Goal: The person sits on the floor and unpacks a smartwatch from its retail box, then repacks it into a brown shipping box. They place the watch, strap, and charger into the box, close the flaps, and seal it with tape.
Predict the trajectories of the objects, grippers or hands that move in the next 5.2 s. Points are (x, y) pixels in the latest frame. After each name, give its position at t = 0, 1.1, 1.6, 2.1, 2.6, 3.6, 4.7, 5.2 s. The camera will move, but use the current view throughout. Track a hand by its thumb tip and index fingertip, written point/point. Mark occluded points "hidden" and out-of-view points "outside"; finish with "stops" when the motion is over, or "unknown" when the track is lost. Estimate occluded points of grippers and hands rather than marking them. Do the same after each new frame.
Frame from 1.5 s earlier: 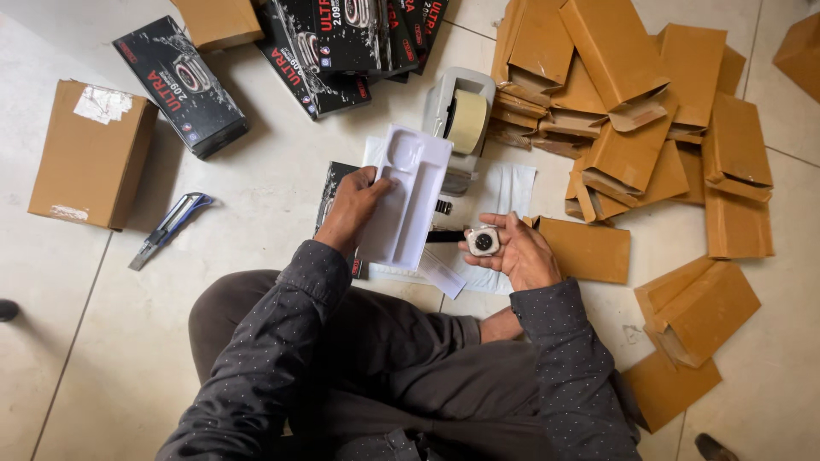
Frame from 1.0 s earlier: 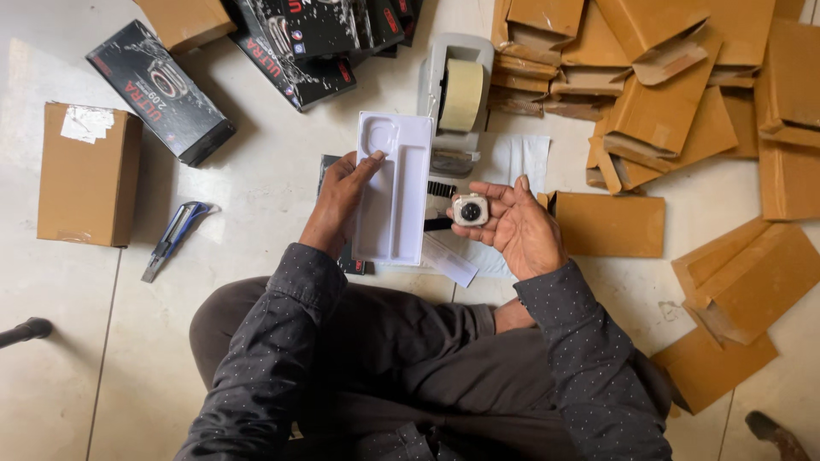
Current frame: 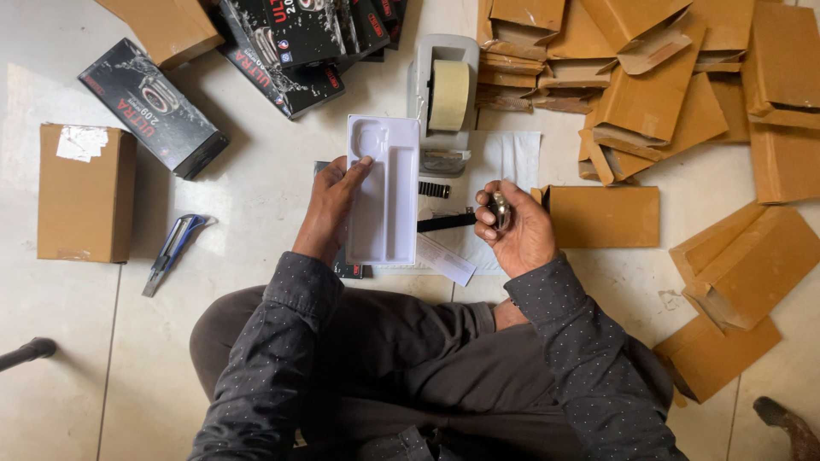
white plastic insert tray: (382, 191) (383, 194) (389, 193) (390, 197) (398, 204) (473, 263) (337, 160) (345, 161)
smartwatch body: (500, 211) (473, 234) (458, 227) (490, 208) (513, 211) (462, 210) (292, 124) (301, 124)
left hand: (367, 158)/(374, 167) (368, 161)/(374, 173) (371, 165)/(377, 176) (373, 168)/(380, 177) (382, 173)/(386, 186) (455, 251)/(460, 229) (310, 165)/(308, 148) (318, 164)/(317, 149)
right hand: (515, 178)/(493, 193) (470, 210)/(459, 219) (456, 230)/(459, 203) (527, 188)/(483, 185) (542, 180)/(496, 198) (475, 205)/(475, 190) (483, 223)/(485, 220) (465, 233)/(465, 209)

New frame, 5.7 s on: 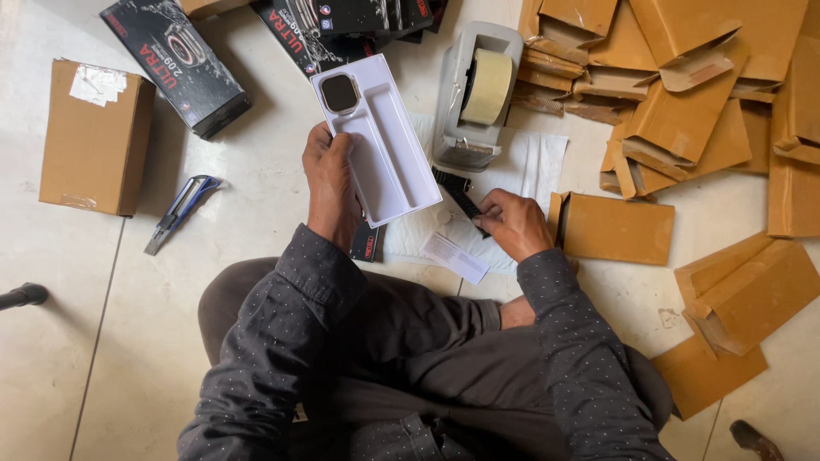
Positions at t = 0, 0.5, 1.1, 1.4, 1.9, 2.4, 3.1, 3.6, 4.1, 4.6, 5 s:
white plastic insert tray: (377, 140) (379, 143) (382, 145) (414, 163) (442, 192) (427, 176) (342, 122) (360, 124) (365, 129) (368, 134) (371, 139)
smartwatch body: (338, 92) (342, 95) (347, 95) (390, 114) (421, 143) (402, 125) (292, 91) (313, 90) (321, 92) (325, 95) (331, 98)
long black ribbed strap: (466, 206) (453, 222) (461, 223) (470, 199) (471, 199) (447, 181) (369, 120) (383, 126) (389, 130) (391, 136) (394, 141)
short black buckle strap: (450, 179) (450, 179) (450, 179) (450, 179) (450, 179) (450, 179) (450, 179) (457, 177) (462, 197) (465, 202) (478, 196)
left hand: (348, 138)/(349, 123) (353, 139)/(353, 124) (354, 141)/(355, 126) (393, 159)/(390, 145) (425, 184)/(424, 172) (406, 167)/(398, 157) (322, 129)/(316, 117) (337, 134)/(332, 120) (343, 134)/(339, 120) (345, 136)/(343, 122) (348, 137)/(345, 126)
right hand: (477, 220)/(485, 209) (478, 220)/(480, 214) (475, 229)/(476, 219) (485, 206)/(484, 195) (478, 205)/(483, 201) (509, 187)/(515, 188) (494, 195)/(489, 175) (474, 200)/(479, 183) (488, 198)/(482, 187) (486, 198)/(474, 188) (484, 205)/(487, 194)

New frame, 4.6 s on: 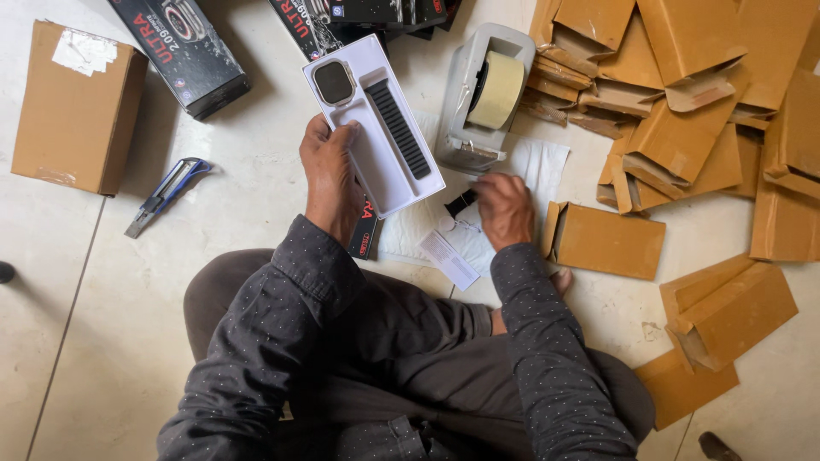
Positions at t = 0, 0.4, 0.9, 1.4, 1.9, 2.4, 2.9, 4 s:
white plastic insert tray: (374, 125) (377, 131) (453, 200) (454, 198) (336, 118) (357, 121) (407, 158) (334, 114)
smartwatch body: (333, 82) (339, 86) (443, 147) (438, 145) (287, 84) (312, 80) (376, 107) (282, 80)
long black ribbed strap: (398, 129) (401, 135) (469, 214) (469, 212) (364, 118) (382, 127) (429, 164) (363, 112)
short black buckle strap: (461, 202) (474, 197) (478, 192) (470, 197) (358, 113) (378, 122) (426, 156) (358, 105)
white charging cable: (459, 225) (459, 225) (459, 225) (459, 225) (459, 225) (466, 221) (475, 196) (350, 142)
left hand: (352, 126)/(349, 112) (353, 128)/(351, 116) (437, 183)/(439, 173) (435, 183)/(435, 175) (316, 126)/(311, 113) (334, 127)/(330, 113) (382, 141)/(384, 139) (291, 111)/(307, 108)
right hand: (485, 199)/(474, 189) (484, 205)/(488, 194) (488, 200)/(494, 191) (480, 204)/(490, 206) (588, 198)/(591, 191) (474, 233)/(481, 226) (477, 212)/(475, 201) (504, 229)/(524, 224)

